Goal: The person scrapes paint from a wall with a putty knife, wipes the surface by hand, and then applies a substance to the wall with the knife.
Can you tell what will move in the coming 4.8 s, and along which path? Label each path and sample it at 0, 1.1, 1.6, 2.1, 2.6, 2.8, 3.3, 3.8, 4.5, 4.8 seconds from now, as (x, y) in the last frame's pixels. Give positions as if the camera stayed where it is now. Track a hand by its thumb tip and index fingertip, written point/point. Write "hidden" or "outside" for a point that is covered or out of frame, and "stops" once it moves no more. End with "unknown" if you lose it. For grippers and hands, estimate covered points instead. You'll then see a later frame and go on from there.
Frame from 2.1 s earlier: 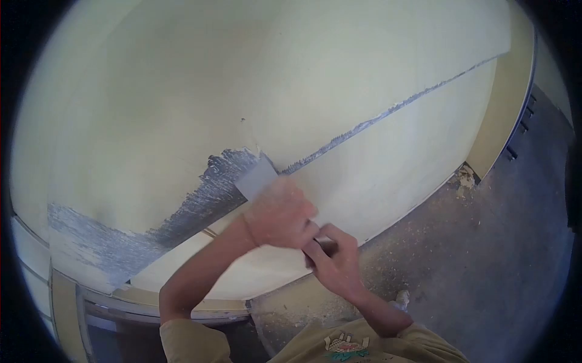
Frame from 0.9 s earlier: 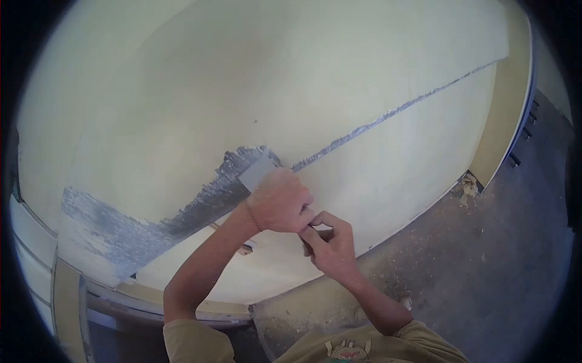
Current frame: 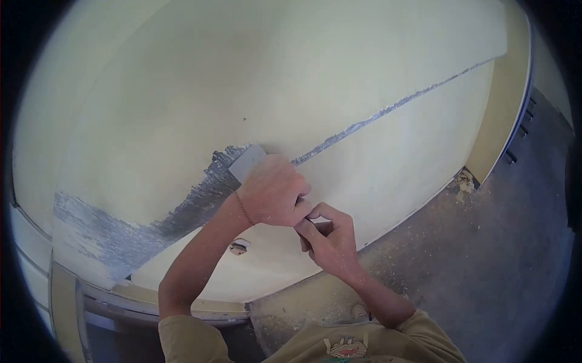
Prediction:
putty knife with dark red handle: (276, 192) (268, 195) (267, 192) (436, 294) (426, 281) (408, 290) (386, 291) (325, 217) (306, 205) (309, 203)
left hand: (300, 202)/(284, 201) (294, 201)/(280, 198) (293, 191)/(279, 190) (316, 338)/(316, 338) (361, 329)/(362, 328) (393, 303)/(398, 300) (385, 293)/(383, 287) (337, 230)/(336, 219) (323, 225)/(334, 226) (331, 222)/(339, 221)
right hand: (299, 221)/(303, 226) (291, 221)/(297, 226) (293, 217)/(299, 222) (437, 294)/(440, 297) (434, 283)/(435, 284) (415, 300)/(417, 298) (399, 273)/(402, 276) (309, 180)/(314, 182) (286, 160)/(296, 165) (287, 159)/(296, 166)

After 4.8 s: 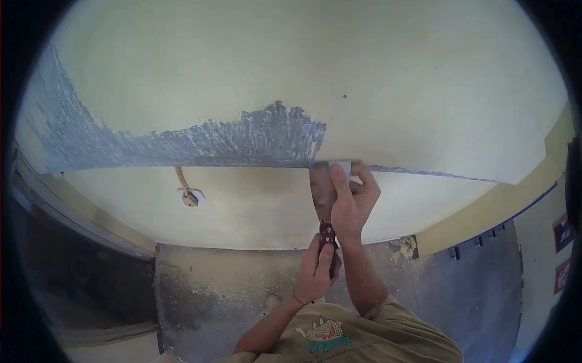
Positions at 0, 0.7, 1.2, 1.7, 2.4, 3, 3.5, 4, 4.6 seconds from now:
right hand: (339, 163)/(340, 174) (342, 157)/(345, 170) (342, 156)/(344, 170) (346, 148)/(346, 165) (356, 157)/(353, 169) (340, 171)/(340, 184) (339, 168)/(339, 180) stops

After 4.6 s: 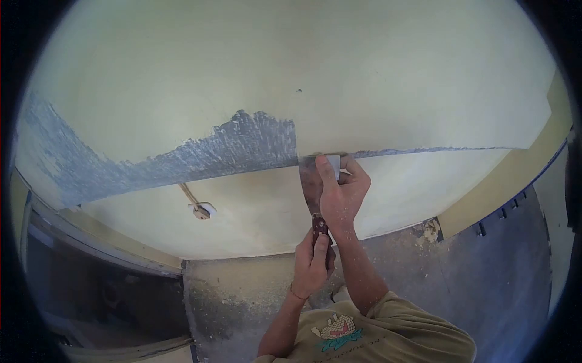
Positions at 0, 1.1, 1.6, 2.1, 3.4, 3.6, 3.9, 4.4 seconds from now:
left hand: (323, 235)/(331, 239) (322, 232)/(332, 238) (327, 236)/(337, 237) (324, 234)/(336, 242) (332, 233)/(344, 241) (332, 234)/(344, 242) (330, 233)/(341, 241) (328, 235)/(339, 243)
right hand: (323, 158)/(324, 169) (322, 165)/(326, 175) (323, 163)/(325, 170) (324, 166)/(328, 175) (329, 155)/(333, 171) (328, 161)/(333, 178) (328, 158)/(330, 171) (327, 163)/(331, 179)

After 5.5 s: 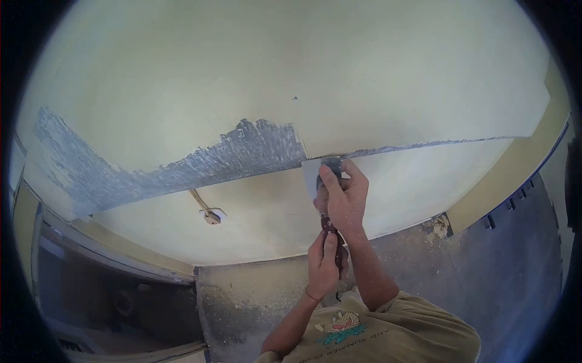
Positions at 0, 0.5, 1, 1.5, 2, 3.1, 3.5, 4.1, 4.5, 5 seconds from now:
putty knife with dark red handle: (326, 213) (327, 211) (324, 198) (323, 195) (329, 203) (327, 195) (328, 203) (327, 202) (326, 195) (335, 199)
left hand: (330, 232)/(342, 241) (333, 229)/(345, 235) (331, 219)/(344, 229) (327, 215)/(340, 227) (332, 224)/(347, 235) (331, 211)/(346, 223) (333, 224)/(343, 238) (330, 222)/(342, 236) (331, 219)/(343, 235) (337, 221)/(350, 236)
right hand: (325, 168)/(327, 175) (327, 161)/(330, 171) (324, 142)/(322, 152) (320, 134)/(321, 150) (326, 145)/(328, 158) (322, 130)/(323, 143) (326, 146)/(330, 162) (326, 142)/(330, 159) (326, 135)/(329, 150) (330, 137)/(336, 157)

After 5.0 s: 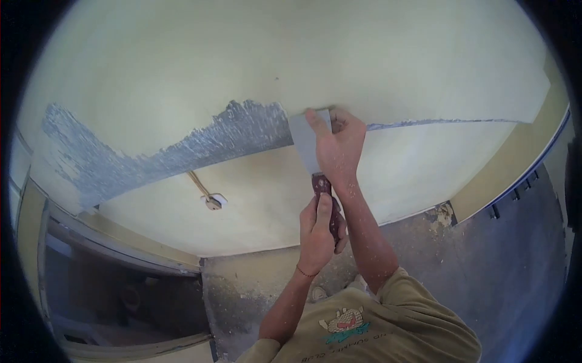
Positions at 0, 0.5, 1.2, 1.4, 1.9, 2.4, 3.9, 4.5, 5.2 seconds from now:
putty knife with dark red handle: (319, 172) (316, 172) (322, 178) (322, 180) (318, 178) (322, 187) (361, 257) (393, 293) (386, 322)
left hand: (321, 193)/(337, 209) (318, 192)/(336, 206) (326, 197)/(340, 209) (326, 198)/(340, 210) (325, 198)/(334, 212) (327, 206)/(337, 218) (343, 268)/(334, 259) (370, 235)/(372, 226) (261, 308)/(266, 310)
right hand: (313, 114)/(320, 133) (312, 128)/(314, 135) (314, 130)/(315, 137) (314, 134)/(315, 144) (313, 131)/(318, 147) (321, 140)/(329, 161) (356, 263)/(352, 268) (388, 297)/(387, 302) (382, 313)/(383, 316)

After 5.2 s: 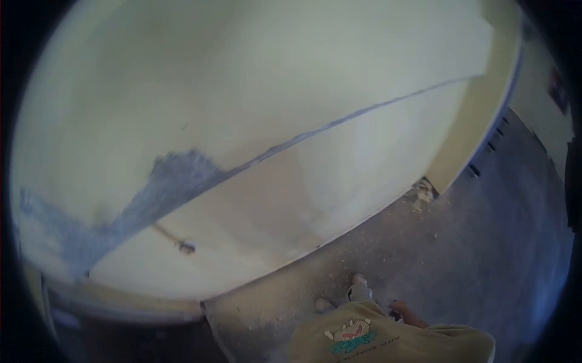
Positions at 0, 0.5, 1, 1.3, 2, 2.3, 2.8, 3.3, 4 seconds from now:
putty knife with dark red handle: (394, 313) (384, 284) (368, 282) (283, 266) (275, 284) (281, 297) (282, 248) (249, 219) (247, 215)
left hand: (266, 334)/(272, 334) (267, 349)/(271, 348) (274, 339)/(276, 339) (236, 276)/(239, 265) (231, 282)/(232, 279) (252, 276)/(255, 276) (264, 264)/(275, 265) (259, 242)/(254, 234) (256, 236)/(253, 234)
right hand: (387, 306)/(388, 308) (378, 276)/(380, 281) (364, 281)/(368, 281) (288, 276)/(288, 271) (283, 295)/(282, 285) (294, 302)/(295, 294) (270, 226)/(271, 234) (241, 181)/(238, 189) (238, 177)/(236, 187)

